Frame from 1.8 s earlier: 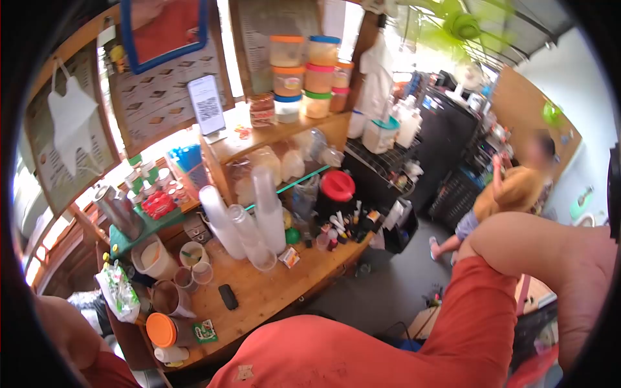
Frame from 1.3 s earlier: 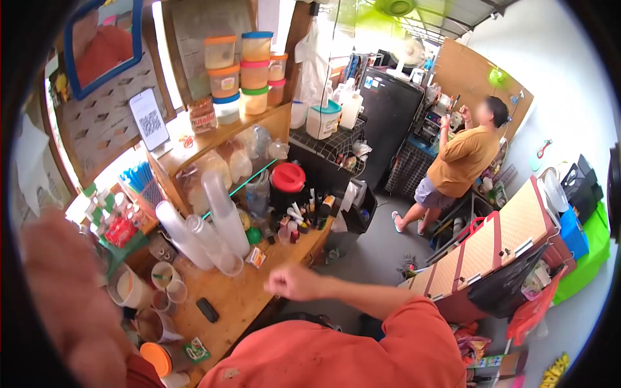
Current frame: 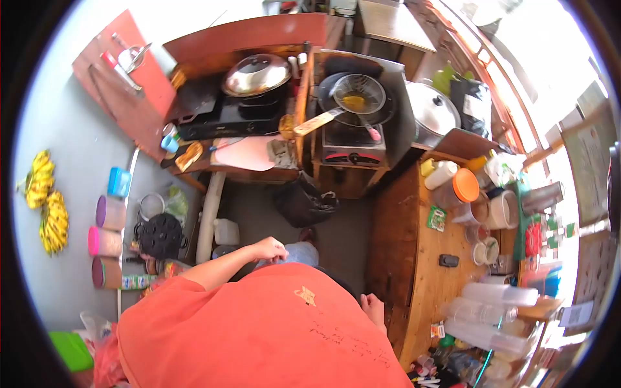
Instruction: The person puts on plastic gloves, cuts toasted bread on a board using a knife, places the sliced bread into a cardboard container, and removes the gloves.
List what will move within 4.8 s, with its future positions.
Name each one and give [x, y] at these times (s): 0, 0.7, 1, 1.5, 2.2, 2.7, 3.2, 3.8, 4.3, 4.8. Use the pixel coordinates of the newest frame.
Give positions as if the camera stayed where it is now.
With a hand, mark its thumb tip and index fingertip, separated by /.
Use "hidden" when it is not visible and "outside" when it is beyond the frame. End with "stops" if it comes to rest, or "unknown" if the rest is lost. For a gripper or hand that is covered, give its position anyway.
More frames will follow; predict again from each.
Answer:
left hand: [287, 254]/[285, 259] [240, 141]/[241, 145] [200, 133]/[199, 137] [192, 133]/[188, 133] [303, 124]/[302, 123] [299, 110]/[296, 110] [263, 124]/[267, 113] [366, 212]/[368, 207] [400, 220]/[409, 214] [409, 243]/[417, 233]
right hand: [362, 295]/[365, 302] [342, 255]/[343, 266] [332, 229]/[333, 241] [330, 219]/[329, 229] [314, 265]/[312, 271] [306, 250]/[307, 253] [321, 242]/[323, 250] [383, 217]/[381, 207] [440, 277]/[433, 268] [422, 263]/[431, 257]

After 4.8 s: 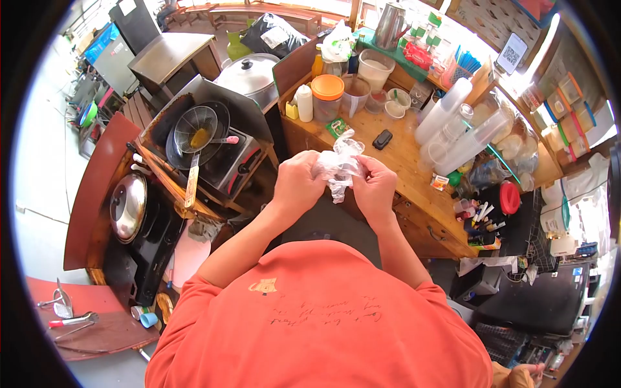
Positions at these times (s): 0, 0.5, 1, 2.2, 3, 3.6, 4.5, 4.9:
left hand: [328, 170]/[324, 158] [314, 189]/[309, 179] [318, 202]/[321, 192] [344, 199]/[345, 187] [277, 148]/[301, 143] [295, 151]/[315, 146] [292, 177]/[317, 181] [333, 190]/[344, 179]
right hand: [355, 168]/[354, 158] [352, 166]/[349, 182] [371, 162]/[348, 159] [396, 146]/[369, 120] [376, 141]/[336, 129] [332, 154]/[326, 155] [339, 152]/[326, 157] [344, 155]/[331, 160]

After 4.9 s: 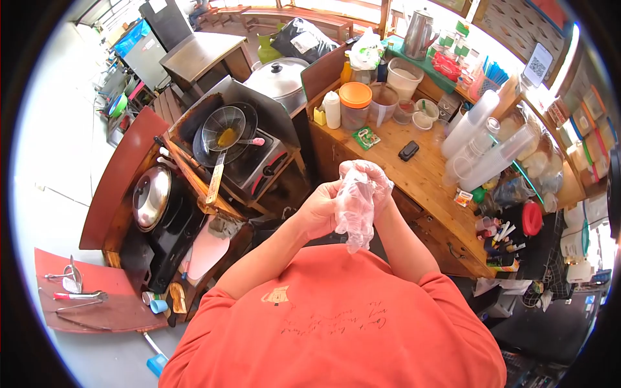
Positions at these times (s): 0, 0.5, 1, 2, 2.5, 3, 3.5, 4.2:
white-handled knife: [165, 161] [165, 161] [165, 161] [165, 161] [165, 161] [165, 161] [168, 162] [134, 152]
left hand: [349, 199]/[362, 188] [338, 162]/[346, 149] [340, 160]/[339, 142] [177, 246]/[182, 238] [152, 244]/[153, 241] [147, 158]/[148, 159] [159, 157]/[156, 158] [127, 152]/[127, 155]
right hand: [363, 164]/[350, 168] [351, 172]/[344, 173] [355, 174]/[356, 166] [192, 274]/[189, 273] [179, 268]/[179, 266] [225, 234]/[228, 235] [259, 196]/[261, 198] [158, 186]/[162, 192]

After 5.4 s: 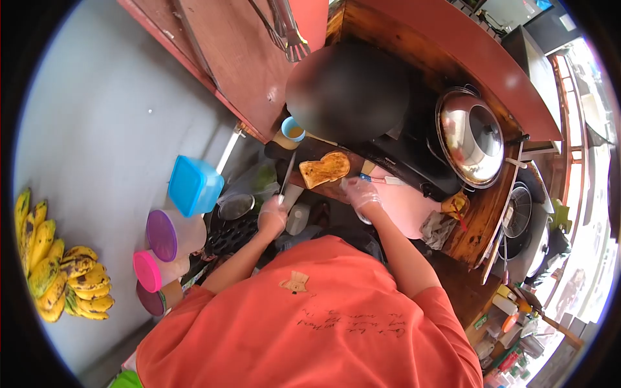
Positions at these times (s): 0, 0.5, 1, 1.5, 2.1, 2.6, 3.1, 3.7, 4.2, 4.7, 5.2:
white-handled knife: [287, 178] [304, 170] [304, 174] [307, 172] [310, 170] [310, 169] [309, 168] [318, 174] [320, 172] [331, 174] [332, 173]
left hand: [282, 205]/[283, 204] [304, 192]/[303, 190] [306, 202]/[302, 183] [303, 200]/[304, 177] [300, 201]/[304, 176] [300, 199]/[304, 175] [299, 194]/[304, 172] [309, 204]/[313, 180] [311, 202]/[315, 177] [320, 203]/[324, 180] [322, 201]/[327, 176]
right hand: [341, 187]/[344, 190] [357, 182]/[357, 182] [353, 179]/[356, 178] [345, 177]/[343, 187] [381, 189]/[376, 193] [344, 193]/[345, 189] [346, 176]/[342, 183] [345, 176]/[343, 182] [346, 176]/[343, 183] [346, 176]/[342, 184] [346, 185]/[346, 185]

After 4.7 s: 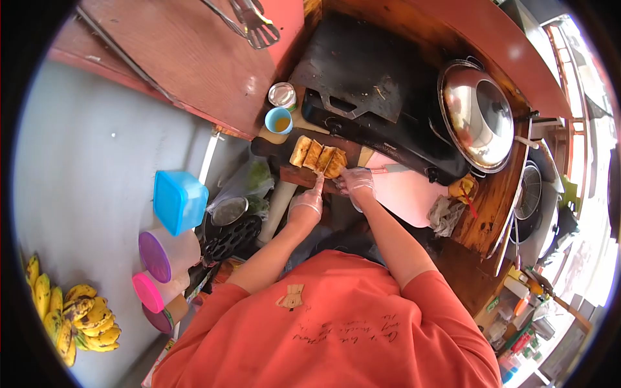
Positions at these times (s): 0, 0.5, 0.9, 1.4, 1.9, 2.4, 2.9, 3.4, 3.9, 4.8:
toasted bread: [319, 157] [319, 157] [318, 157] [329, 160] [333, 159] [336, 158] [332, 157] [329, 157] [327, 157] [334, 158]
white-handled knife: [325, 167] [327, 166] [315, 184] [301, 192] [325, 152] [329, 152] [323, 153] [320, 160] [316, 163] [331, 162]
left hand: [316, 201]/[319, 175] [319, 198]/[321, 170] [303, 213]/[305, 188] [296, 217]/[292, 192] [301, 177]/[315, 158] [305, 171]/[322, 155] [304, 174]/[317, 157] [299, 179]/[312, 162] [293, 183]/[307, 166] [307, 179]/[323, 161]
right hand: [342, 168]/[339, 176] [343, 176]/[343, 175] [341, 169]/[342, 172] [346, 159]/[357, 154] [324, 173]/[357, 151] [313, 181]/[351, 154] [314, 180]/[350, 154] [314, 180]/[349, 154] [314, 180]/[350, 154] [318, 183]/[353, 160]

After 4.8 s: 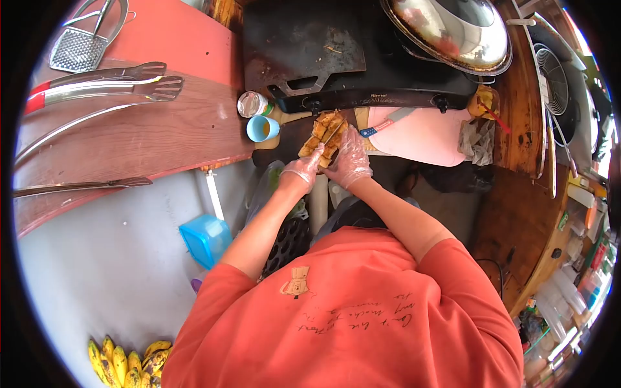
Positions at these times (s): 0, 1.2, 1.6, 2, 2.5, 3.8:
white-handled knife: [327, 142] [320, 154] [315, 162] [311, 168] [316, 184] hidden
left hand: [312, 168]/[319, 144] [308, 175]/[313, 158] [299, 189]/[305, 172] [296, 198]/[299, 180] [299, 214]/[307, 196] unknown
right hand: [325, 168]/[347, 128] [322, 166]/[344, 128] [321, 168]/[344, 128] [322, 168]/[344, 129] [360, 183]/[369, 159] [518, 320]/[514, 316]

